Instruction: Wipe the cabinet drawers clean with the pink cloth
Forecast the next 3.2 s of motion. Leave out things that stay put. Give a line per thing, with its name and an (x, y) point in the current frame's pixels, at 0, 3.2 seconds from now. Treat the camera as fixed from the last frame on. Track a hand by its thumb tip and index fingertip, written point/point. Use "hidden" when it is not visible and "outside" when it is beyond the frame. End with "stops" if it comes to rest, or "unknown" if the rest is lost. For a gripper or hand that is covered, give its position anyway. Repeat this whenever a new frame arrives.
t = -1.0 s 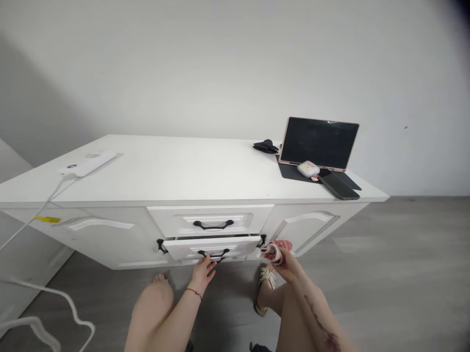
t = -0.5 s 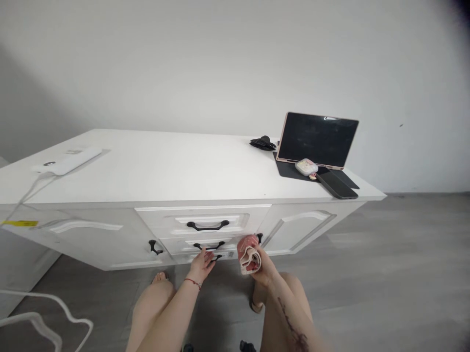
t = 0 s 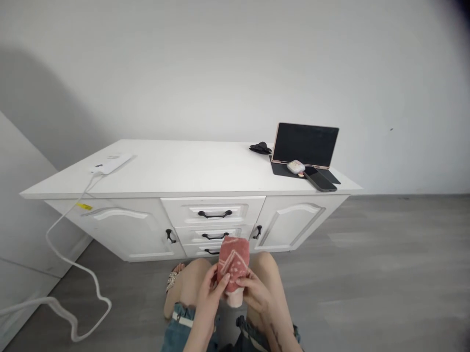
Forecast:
pink patterned cloth: (234, 267) (253, 270)
white drawer with black handle: (214, 211) (213, 228)
left hand: (228, 273)/(225, 263) (211, 231)/(208, 231)

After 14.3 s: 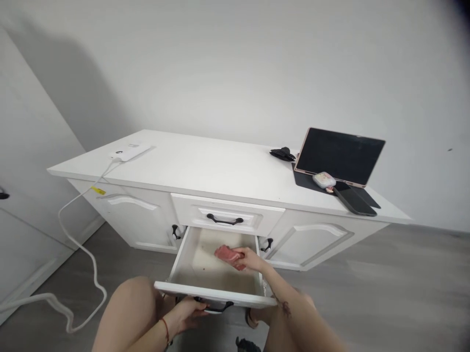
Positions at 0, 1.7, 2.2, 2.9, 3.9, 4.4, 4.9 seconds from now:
pink patterned cloth: (229, 256) (196, 278) (226, 252) (196, 254) (246, 265) (191, 263) (235, 262)
white drawer with black handle: (213, 297) (216, 301) (217, 275) (221, 260) (219, 255) (217, 253) (216, 252)
left hand: (208, 307)/(204, 300) (212, 301)/(211, 304) (213, 282)/(212, 276) (218, 272)/(215, 264) (217, 279)/(213, 266) unknown
right hand: (234, 267)/(229, 257) (202, 286)/(194, 280) (235, 257)/(225, 250) (198, 268)/(191, 259) (236, 256)/(237, 255) (196, 259)/(197, 259) unknown

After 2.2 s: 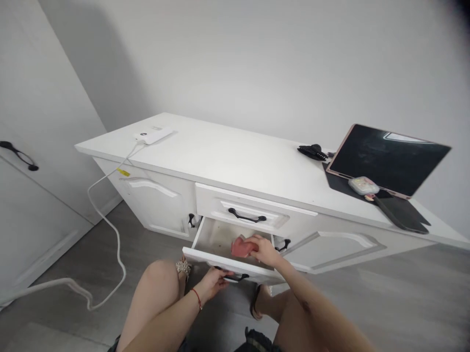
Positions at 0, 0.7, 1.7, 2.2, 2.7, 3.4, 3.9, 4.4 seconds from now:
pink patterned cloth: (243, 247) (214, 246) (261, 262) (207, 252) (252, 258) (326, 268) (303, 272) (271, 278)
white drawer with black handle: (234, 269) (239, 255) (237, 249) (235, 247) (233, 246) (238, 239) (241, 231) (253, 239)
left hand: (228, 275)/(227, 268) (234, 265)/(231, 257) (232, 273)/(229, 259) unknown
right hand: (252, 253)/(242, 245) (215, 259)/(208, 250) (251, 252)/(252, 250) (211, 250)/(213, 249) unknown

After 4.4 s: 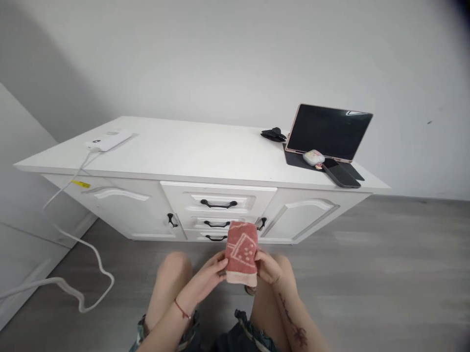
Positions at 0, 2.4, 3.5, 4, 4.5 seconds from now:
pink patterned cloth: (242, 253) (264, 266) (261, 256) (250, 249) hidden
white drawer with black handle: (218, 200) (218, 200) (217, 209) (217, 213) (214, 221)
left hand: (228, 259)/(233, 252) (217, 203)/(215, 203) (215, 213)/(210, 216) (214, 216)/(209, 220) (210, 227)/(207, 228)

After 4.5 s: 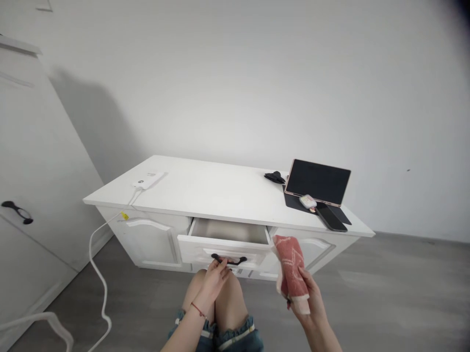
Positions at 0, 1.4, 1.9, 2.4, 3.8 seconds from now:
pink patterned cloth: hidden (239, 256) (224, 258) (208, 261) (227, 239)
white drawer with black handle: (228, 253) (229, 297) hidden hidden (228, 272)
left hand: (226, 260)/(223, 260) (224, 305)/(215, 313) unknown

